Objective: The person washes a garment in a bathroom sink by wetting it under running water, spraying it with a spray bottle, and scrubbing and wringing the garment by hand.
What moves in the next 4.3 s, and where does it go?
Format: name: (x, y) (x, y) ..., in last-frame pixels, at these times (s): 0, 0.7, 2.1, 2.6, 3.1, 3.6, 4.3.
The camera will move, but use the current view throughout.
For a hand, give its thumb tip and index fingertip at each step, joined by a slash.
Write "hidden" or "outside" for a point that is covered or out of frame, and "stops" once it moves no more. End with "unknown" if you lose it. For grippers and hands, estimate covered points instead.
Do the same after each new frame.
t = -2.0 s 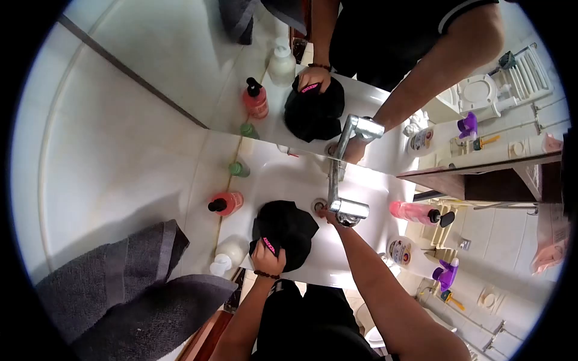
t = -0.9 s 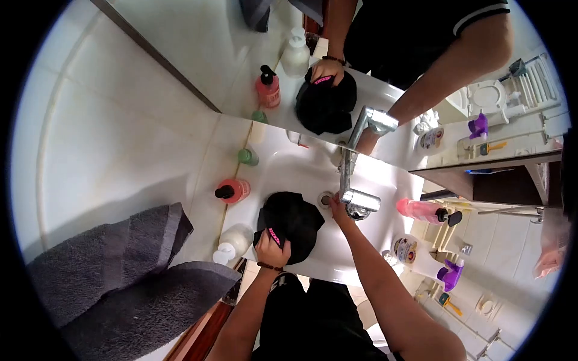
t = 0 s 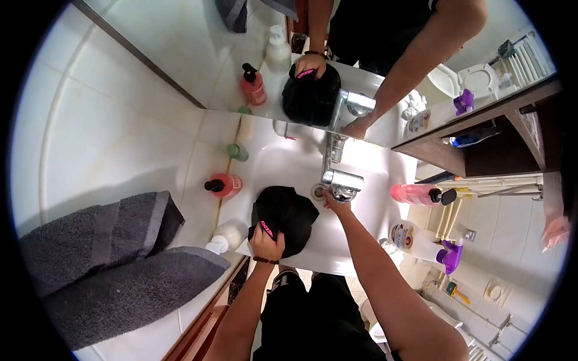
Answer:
black garment: (284, 219) (286, 225) (315, 213) (313, 213) (314, 202) (314, 207) (314, 207)
left hand: (279, 232)/(267, 223) (279, 229)/(272, 215) (305, 226)/(297, 206) (306, 229)/(299, 207) (301, 227)/(291, 208) (302, 226)/(291, 207) (297, 227)/(285, 207)
right hand: (322, 191)/(326, 194) (347, 194)/(356, 181) (328, 243)/(332, 225) (305, 244)/(308, 226) (259, 257)/(268, 237) (259, 267)/(255, 240) (248, 285)/(245, 257)

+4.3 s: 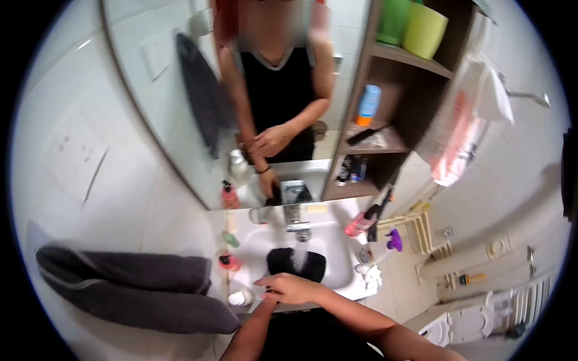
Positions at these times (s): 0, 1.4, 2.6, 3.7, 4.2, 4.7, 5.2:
left hand: (290, 283)/(276, 274) (315, 298)/(308, 294) (296, 291)/(287, 285) (296, 271)/(288, 259) (294, 271)/(291, 259) (294, 270)/(289, 258) (295, 276)/(286, 259)
right hand: (264, 297)/(257, 283) (503, 295)/(488, 316) (348, 269)/(340, 268) (303, 267)/(302, 260) (300, 271)/(298, 256) (308, 260)/(307, 249) (297, 222)/(299, 219)

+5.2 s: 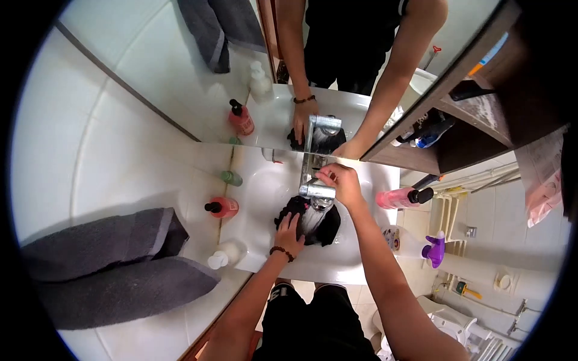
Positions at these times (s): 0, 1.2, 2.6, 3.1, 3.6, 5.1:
mirrored cabinet door: (275, 63) outside (47, 155) (123, 200) stops
left hand: (301, 236)/(295, 213) (308, 210)/(290, 192) (312, 264)/(303, 247) (298, 259)/(284, 240) (302, 225)/(290, 208) (307, 211)/(299, 201)
right hand: (319, 175)/(323, 172) (351, 173)/(354, 160) (229, 297)/(232, 276) (221, 295)/(229, 286) (318, 235)/(326, 218) (312, 205)/(318, 199)

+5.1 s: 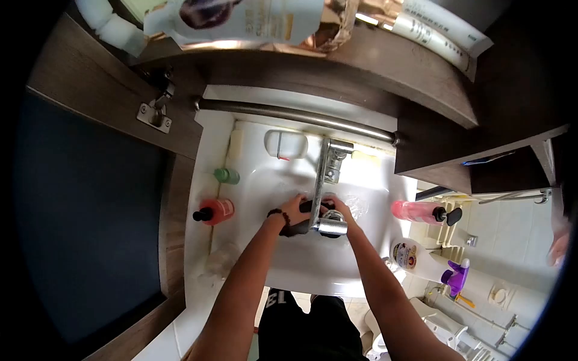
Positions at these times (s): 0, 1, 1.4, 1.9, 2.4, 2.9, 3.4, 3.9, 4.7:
black garment: (305, 218) (311, 217) (310, 211) (319, 229) (325, 226) (315, 216) (313, 222) (313, 212) (316, 218)
chrome swivel faucet: (322, 190) (322, 190) (322, 190) (322, 190) (292, 152) (296, 147) stops
left hand: (313, 215)/(303, 202) (309, 227)/(302, 203) (303, 221)/(305, 198) (311, 237)/(297, 215) (295, 228)/(297, 212) (311, 216)/(308, 202) (309, 232)/(305, 206) (304, 195)/(295, 206) (305, 199)/(298, 199)
right hand: (318, 209)/(326, 201) (317, 229)/(326, 205) (319, 215)/(322, 204) (336, 237)/(348, 208) (291, 224)/(300, 194) (316, 210)/(320, 204) (318, 231)/(326, 213) (323, 201)/(329, 202) (328, 200)/(326, 199)

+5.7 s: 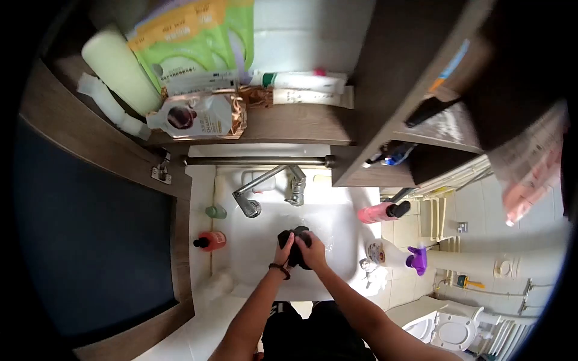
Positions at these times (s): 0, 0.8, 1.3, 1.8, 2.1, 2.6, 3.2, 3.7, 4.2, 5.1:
black garment: (297, 246) (319, 248) (306, 248) (307, 246) stops
white spray bottle with purple trigger: (394, 255) (402, 259) (376, 267) (370, 274) (372, 275) (371, 272) (374, 272) (374, 270) stops
left hand: (290, 233)/(295, 232) (315, 240)/(324, 234) (302, 245)/(309, 235) (306, 243)/(311, 236) (308, 241)/(314, 233) (305, 239)/(311, 231) (304, 241)/(311, 233) (305, 240)/(313, 232) stops
right hand: (297, 239)/(302, 232) (397, 266)/(413, 245) (362, 265)/(363, 248) (349, 274)/(355, 261) (350, 278)/(356, 264) (355, 271)/(362, 259) (355, 273)/(362, 261) (354, 271)/(360, 259) (354, 271)/(359, 259) (355, 262)/(363, 255)

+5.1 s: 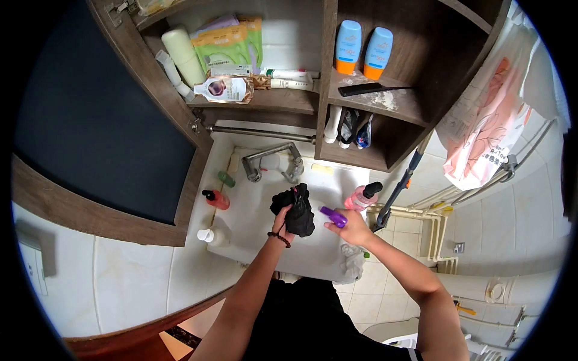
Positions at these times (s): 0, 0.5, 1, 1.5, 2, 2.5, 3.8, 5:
black garment: (294, 209) (293, 212) (289, 212) (290, 215) (287, 217) (293, 218) (288, 229) (295, 226)
white spray bottle with purple trigger: (347, 241) (361, 222) (367, 224) stops
left hand: (291, 204)/(300, 199) (290, 206)/(299, 199) (286, 208)/(297, 200) (289, 207)/(299, 204) (283, 210)/(294, 207) (290, 222)/(294, 212) (280, 221)/(288, 222) (284, 223)/(282, 225)
right hand: (326, 226)/(336, 223) (356, 217)/(360, 210) (364, 213)/(371, 208) (358, 221)/(366, 214) (359, 222)/(369, 217) (308, 241)/(321, 227) (287, 218)/(291, 214) (293, 218)/(296, 214)

